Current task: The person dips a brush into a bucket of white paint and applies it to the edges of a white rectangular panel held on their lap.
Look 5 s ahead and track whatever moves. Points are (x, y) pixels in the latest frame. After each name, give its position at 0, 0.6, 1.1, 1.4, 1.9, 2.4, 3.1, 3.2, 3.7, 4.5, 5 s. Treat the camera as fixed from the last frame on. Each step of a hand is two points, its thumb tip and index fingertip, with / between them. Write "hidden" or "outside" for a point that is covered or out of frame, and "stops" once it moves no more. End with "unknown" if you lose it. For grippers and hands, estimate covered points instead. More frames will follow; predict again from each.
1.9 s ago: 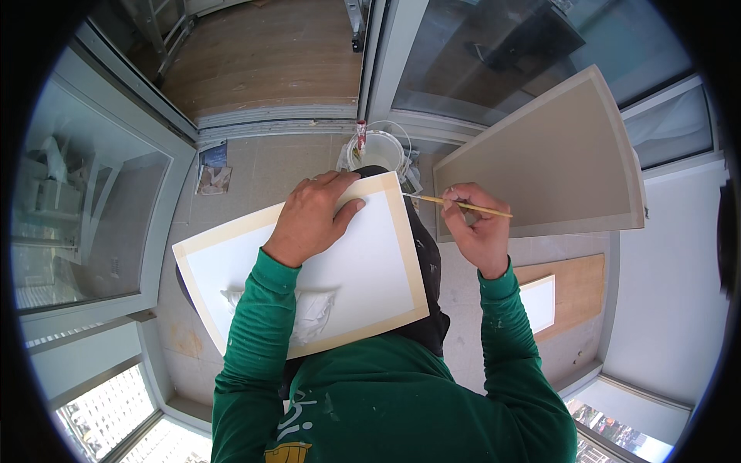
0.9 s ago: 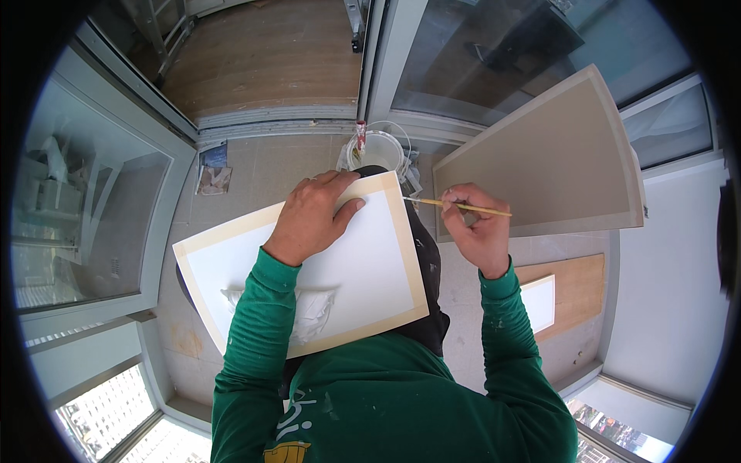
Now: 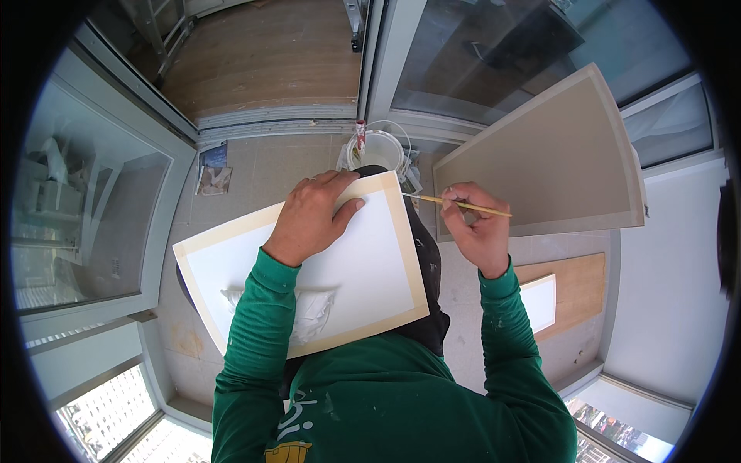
thin wooden paintbrush: (459, 204) (457, 200) (454, 196) (454, 192) (450, 187) (453, 198) (457, 208) (457, 210) (467, 198) (451, 176) (378, 158)
white panel with taped edges: (306, 264) (305, 264) (306, 264) (306, 264) (305, 265) (305, 265) (306, 264) (305, 264) (316, 263) (324, 261) (313, 255)
right hand: (447, 204)/(447, 198) (447, 199)/(446, 193) (444, 195)/(442, 188) (444, 191)/(443, 185) (439, 186)/(439, 180) (442, 198)/(443, 192) (446, 210)/(446, 204) (446, 211)/(446, 205) (454, 196)/(456, 187) (441, 172)/(441, 170) (376, 159)/(375, 155)

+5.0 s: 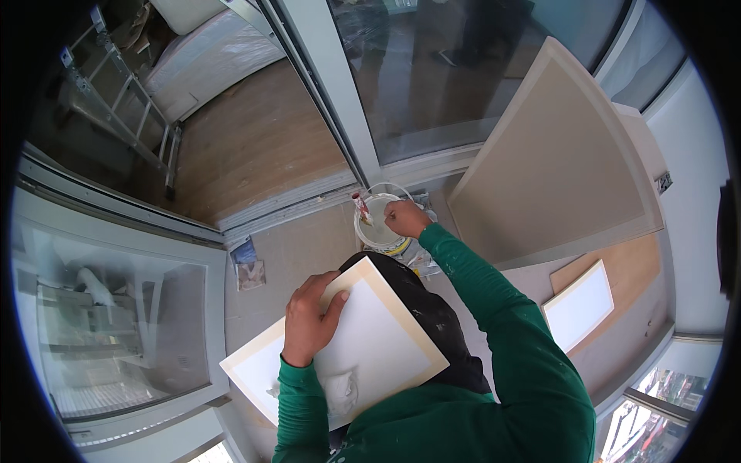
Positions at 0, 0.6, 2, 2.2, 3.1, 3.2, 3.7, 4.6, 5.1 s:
thin wooden paintbrush: (388, 218) hidden (422, 226) (433, 230) (468, 280) (465, 284) (455, 283) stops
white panel with taped edges: (336, 347) (321, 345) (327, 351) stops
left hand: (342, 295)/(334, 275) (336, 301)/(327, 277) (345, 296)/(335, 272) (346, 294)/(337, 271) (357, 290)/(350, 268) stops
right hand: (386, 220)/(385, 216) (384, 230)/(386, 220) (419, 228)/(419, 226) (432, 230)/(431, 228) (466, 281)/(459, 274) (461, 286)/(455, 280) (448, 286)/(446, 280) stops

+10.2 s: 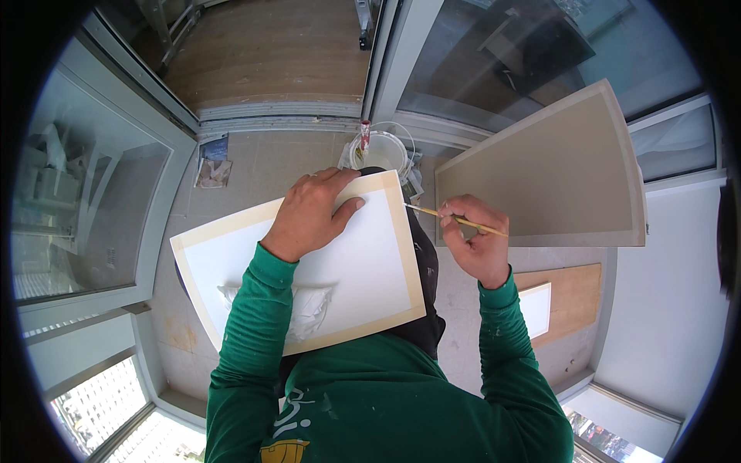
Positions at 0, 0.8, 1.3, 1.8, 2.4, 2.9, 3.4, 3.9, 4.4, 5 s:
thin wooden paintbrush: (456, 219) (457, 221) (458, 225) (441, 159) hidden hidden hidden (381, 162) (428, 168) (423, 177)
white panel with taped edges: (302, 263) (302, 263) (302, 262) (313, 258) (309, 252) (309, 250) (308, 251) (307, 250) (305, 256) (306, 258)
left hand: (353, 200)/(353, 176) (353, 200)/(352, 177) (352, 201)/(352, 177) (345, 202)/(344, 176) (333, 206)/(331, 178) (333, 208)/(332, 178) (331, 209)/(330, 179) (332, 208)/(332, 177) (337, 206)/(335, 177) (341, 202)/(339, 176)
right hand: (450, 221)/(446, 212) (451, 222)/(447, 216) (453, 226)/(447, 219) (430, 159)/(430, 155) (367, 172)/(370, 164) (364, 169)/(372, 168) (364, 169)/(371, 166) (381, 161)/(383, 159) (421, 170)/(418, 167) (422, 176)/(421, 175)

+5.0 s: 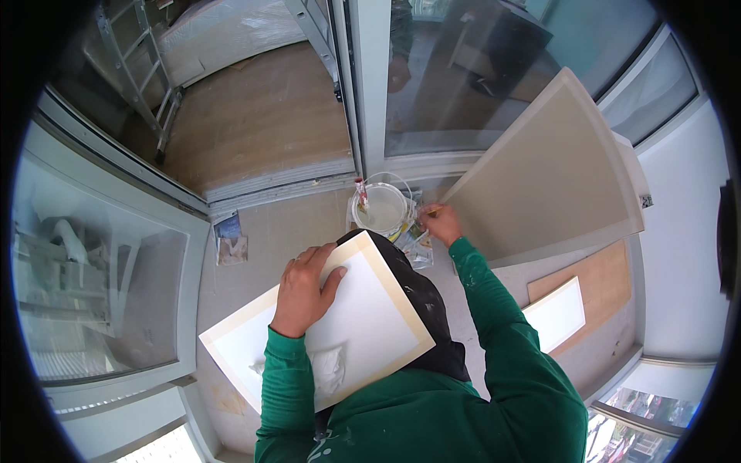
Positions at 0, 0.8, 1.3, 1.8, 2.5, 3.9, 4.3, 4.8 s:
thin wooden paintbrush: (421, 216) (476, 253) (459, 268) (453, 270) (449, 266) stops
left hand: (339, 270)/(332, 247) (353, 266)/(348, 244) stops
right hand: (419, 217)/(419, 215) (483, 250)/(481, 247) (456, 273)/(455, 262) (445, 274)/(444, 268) (440, 270)/(441, 264) stops

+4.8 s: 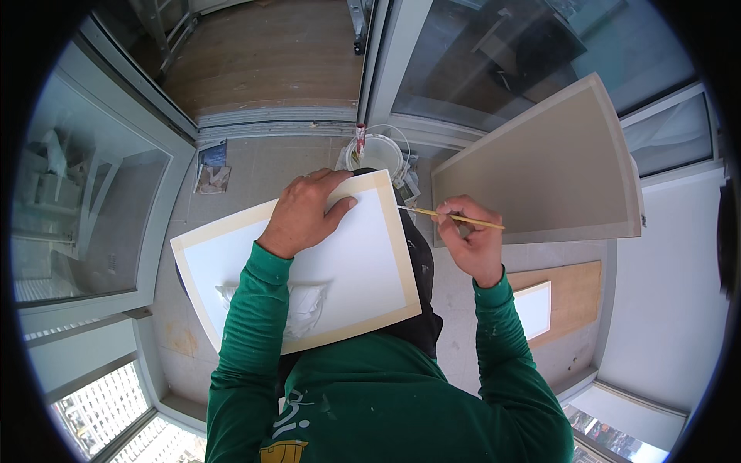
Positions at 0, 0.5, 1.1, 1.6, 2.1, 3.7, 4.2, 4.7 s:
thin wooden paintbrush: (452, 216) (451, 218) (452, 231) (452, 228) (452, 231) (450, 217) (451, 230) (449, 219)
right hand: (442, 218)/(442, 212) (441, 220)/(442, 213) (443, 233)/(442, 228) (441, 230)/(441, 225) (441, 233)/(440, 228) (439, 220)/(438, 213) (440, 232)/(441, 226) (436, 222)/(436, 214)

